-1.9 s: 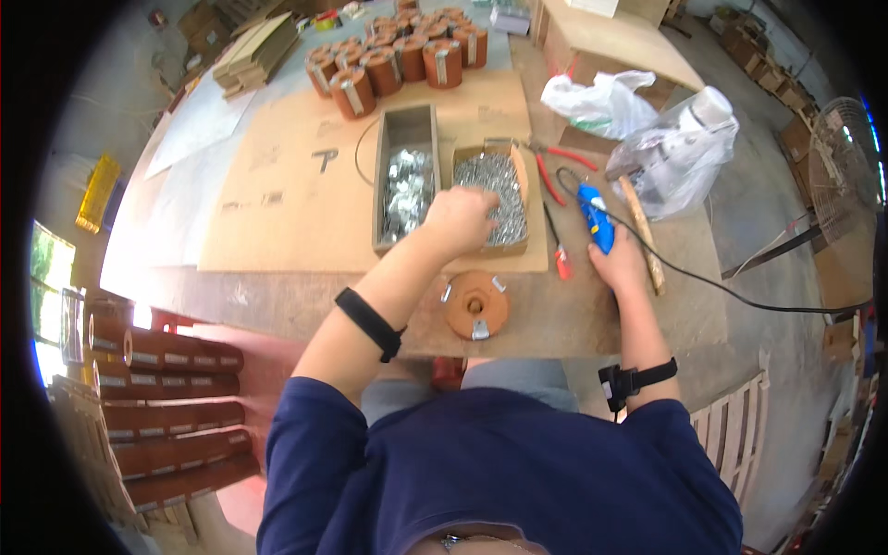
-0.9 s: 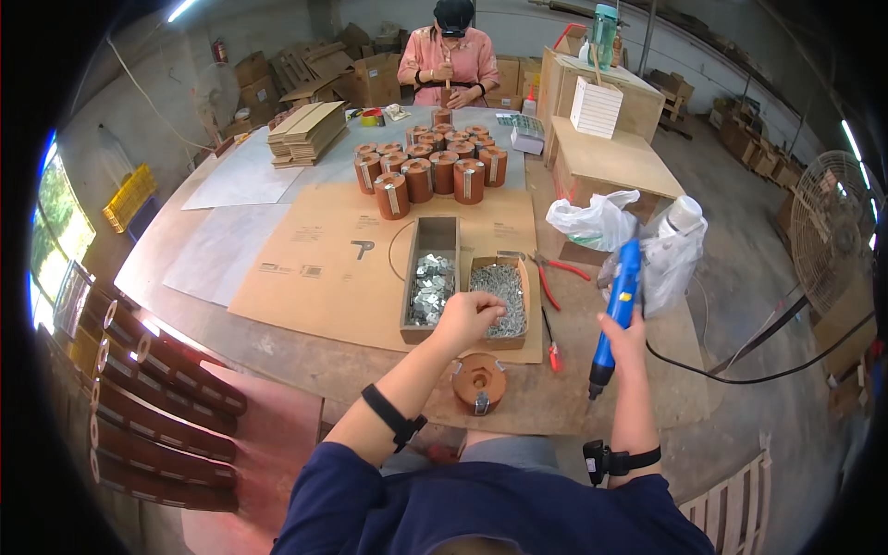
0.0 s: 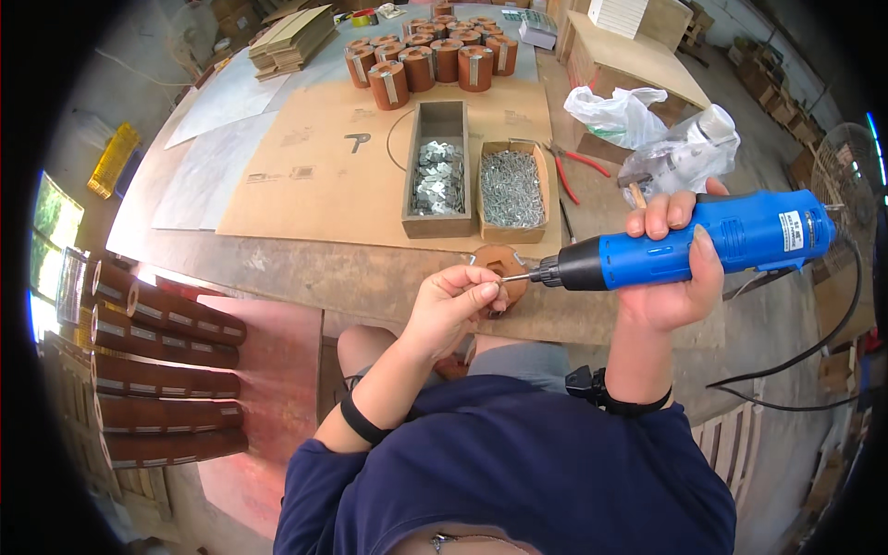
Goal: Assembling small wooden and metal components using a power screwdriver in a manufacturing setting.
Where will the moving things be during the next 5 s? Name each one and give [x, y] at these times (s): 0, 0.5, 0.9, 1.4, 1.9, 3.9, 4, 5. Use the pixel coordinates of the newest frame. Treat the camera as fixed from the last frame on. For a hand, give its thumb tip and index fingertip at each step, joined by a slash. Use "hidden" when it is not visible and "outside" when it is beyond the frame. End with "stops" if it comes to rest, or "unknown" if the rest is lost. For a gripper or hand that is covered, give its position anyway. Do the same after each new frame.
blue electric screwdriver: [688, 247] [677, 223] [628, 174] [600, 167] [561, 152] [640, 207] [635, 204] [599, 177]
left hand: [487, 286]/[495, 280] [497, 291]/[502, 291] [491, 298]/[503, 281] [489, 306]/[500, 284] [501, 313]/[501, 278] [510, 311]/[496, 280] stops
right hand: [703, 246]/[712, 173] [666, 227]/[673, 151] [539, 216]/[573, 145] [510, 222]/[539, 154] [490, 224]/[507, 159] [590, 214]/[613, 167] [581, 214]/[606, 167] [521, 226]/[543, 165]

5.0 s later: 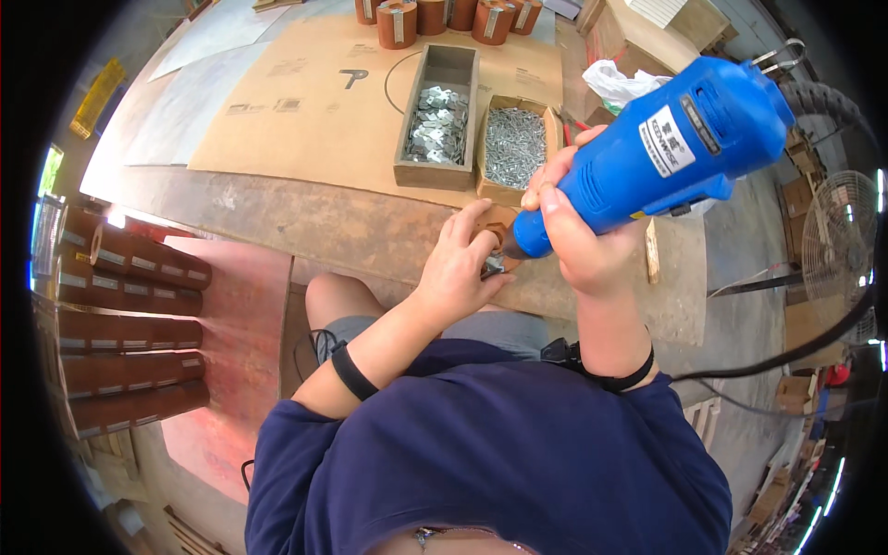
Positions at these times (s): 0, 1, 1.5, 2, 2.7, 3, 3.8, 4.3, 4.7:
blue electric screwdriver: [645, 158] [630, 247] stops
brown wooden cylinder with metal strips: [499, 241] [475, 234] [489, 226] [486, 227] [486, 227] [486, 227] [486, 227] [493, 229] [493, 230]
small silver metal plate: hidden hidden hidden hidden [436, 128] [439, 134] [463, 197] [483, 250] [488, 256]
left hand: [504, 277]/[497, 245] [479, 265]/[470, 235] [485, 252]/[490, 218] [426, 127]/[428, 124] [432, 134]/[437, 126] [428, 150]/[437, 147] [472, 242]/[483, 233] [483, 267]/[494, 234] [488, 271]/[490, 240]
right hand: [547, 192]/[585, 130] [639, 228]/[634, 232] stops

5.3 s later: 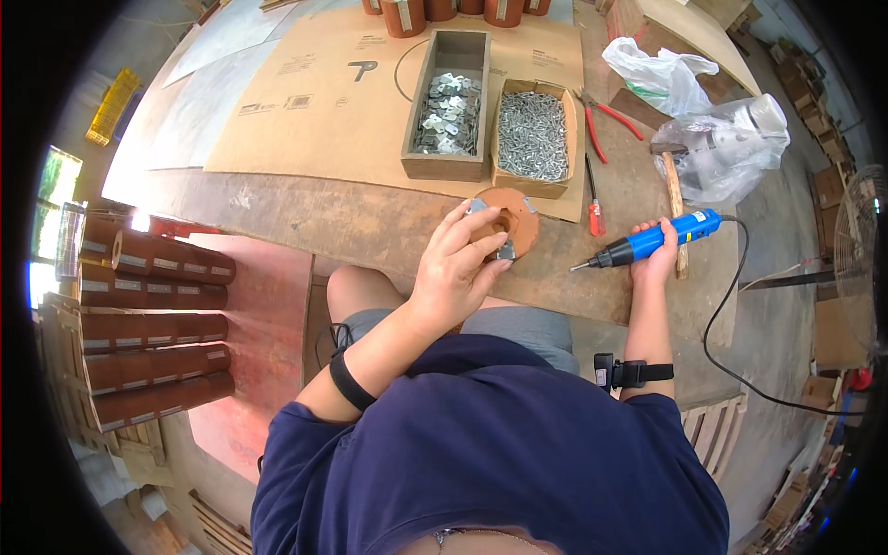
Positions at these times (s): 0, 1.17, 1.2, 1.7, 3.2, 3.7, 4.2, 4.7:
blue electric screwdriver: [652, 240] [651, 241] [653, 239] [652, 236] [730, 243] [709, 171] [670, 142] [640, 118]
small silver screw: hidden hidden hidden hidden [509, 255] [503, 252] [505, 243] [486, 255]
left hand: [501, 265]/[502, 236] [522, 173]/[525, 157] [521, 171]/[524, 157] [534, 141]/[529, 135] [496, 257]/[502, 251] [502, 258]/[514, 237] [494, 259]/[511, 231] [524, 265]/[508, 217]
right hand: [664, 219]/[661, 219] [663, 221]/[659, 222] [663, 221]/[659, 222] [662, 218]/[658, 219] [751, 246]/[771, 146] [615, 175]/[669, 92] [564, 162]/[613, 93] [545, 153]/[585, 90]

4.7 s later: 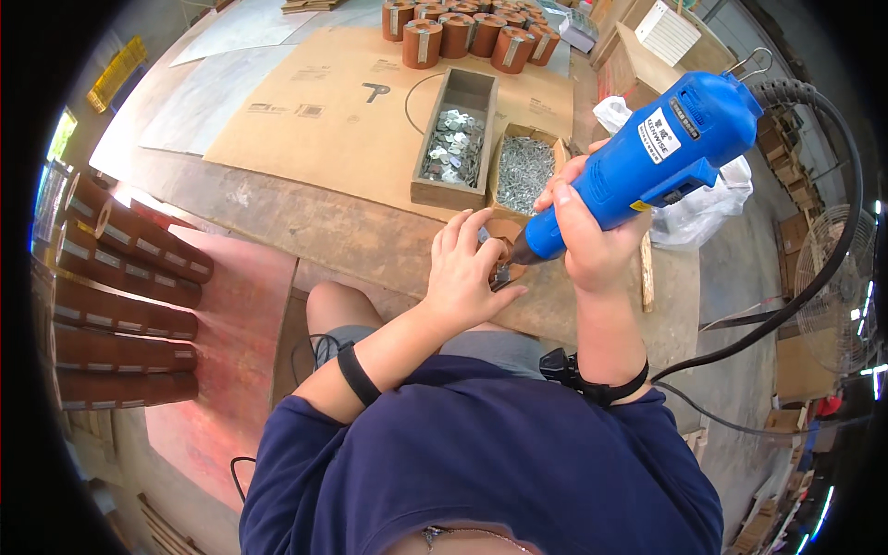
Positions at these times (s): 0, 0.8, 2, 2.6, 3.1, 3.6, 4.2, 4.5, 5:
blue electric screwdriver: [635, 169] [626, 157] [641, 177] [670, 251] [636, 283] [658, 264] [627, 157] [616, 156] [603, 141]
brown wooden cylinder with metal strips: [501, 254] [500, 251] [498, 253] [472, 257] [466, 260] [496, 251] [491, 256] stops
small silver metal plate: [499, 275] [501, 276] [497, 273] hidden hidden [475, 236] stops
left hand: [513, 289]/[504, 244] [516, 281]/[502, 253] [514, 278]/[496, 255] [459, 291]/[469, 254] [484, 296]/[451, 222] [495, 287]/[489, 206] [496, 292]/[479, 221] stops
right hand: [560, 189]/[596, 144] [546, 185]/[577, 140] [572, 190]/[604, 151] [679, 233]/[678, 226] [647, 266]/[641, 268] [673, 247]/[666, 243] [578, 153]/[610, 120] [564, 154]/[593, 117] [539, 155]/[575, 114]

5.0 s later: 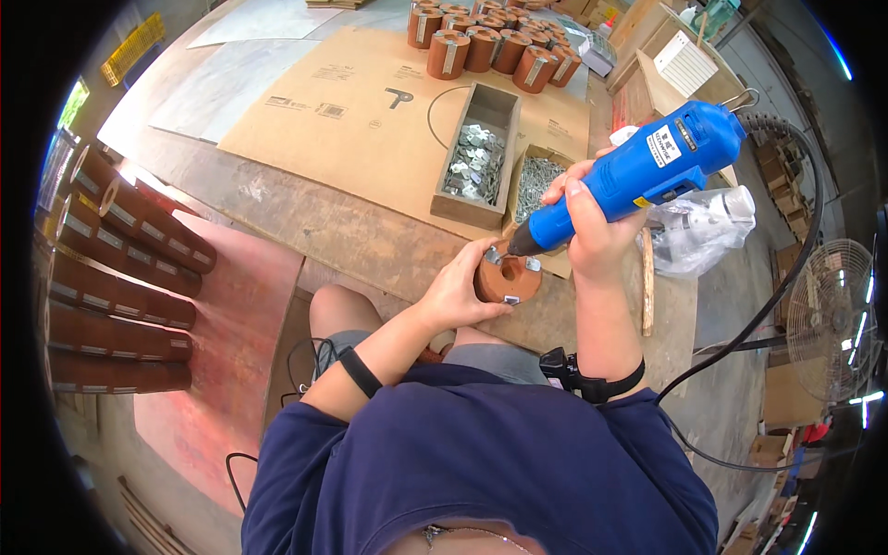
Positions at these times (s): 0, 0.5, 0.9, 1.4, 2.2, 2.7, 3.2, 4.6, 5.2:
blue electric screwdriver: [629, 178] [627, 176] [622, 173] [677, 265] [620, 298] stops
small silver metal plate: hidden hidden hidden hidden hidden [476, 152] [511, 299] stops
left hand: [507, 309]/[497, 240] [508, 310]/[495, 239] [508, 311]/[496, 242] [504, 308]/[496, 235] [461, 180]/[461, 168] [463, 175]/[466, 172] [505, 294]/[513, 285] [544, 227]/[551, 201] [517, 220]/[522, 213]
right hand: [569, 186]/[605, 150] [562, 188]/[595, 147] [557, 192]/[590, 146] [681, 246]/[684, 240] [630, 283]/[626, 286] [628, 287]/[629, 286] stops

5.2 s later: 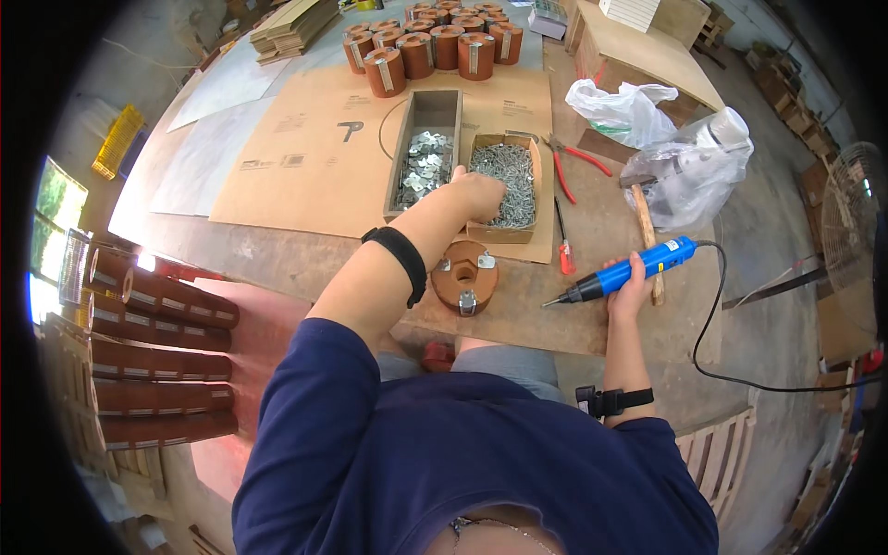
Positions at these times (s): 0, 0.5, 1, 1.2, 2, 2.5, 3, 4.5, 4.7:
blue electric screwdriver: [627, 271] [627, 270] [646, 262] [669, 228] [643, 241] [629, 242] [593, 206] [532, 159] [539, 162]
small silver screw: hidden hidden [477, 221] [476, 264] [458, 291] [449, 299] hidden hidden hidden
left hand: [487, 215]/[493, 205] [483, 203]/[493, 200] [471, 238]/[475, 211] [469, 267]/[477, 238] [458, 295]/[463, 262] [466, 296]/[465, 262] [453, 297]/[468, 265] [479, 312]/[470, 282] [481, 312]/[468, 284]
right hand: [633, 254]/[636, 255] [632, 253]/[635, 253] [654, 245]/[645, 246] [685, 205]/[681, 179] [622, 241]/[661, 154] [566, 254]/[618, 155] [505, 235]/[543, 156] [454, 217]/[473, 162] [467, 214]/[486, 149]

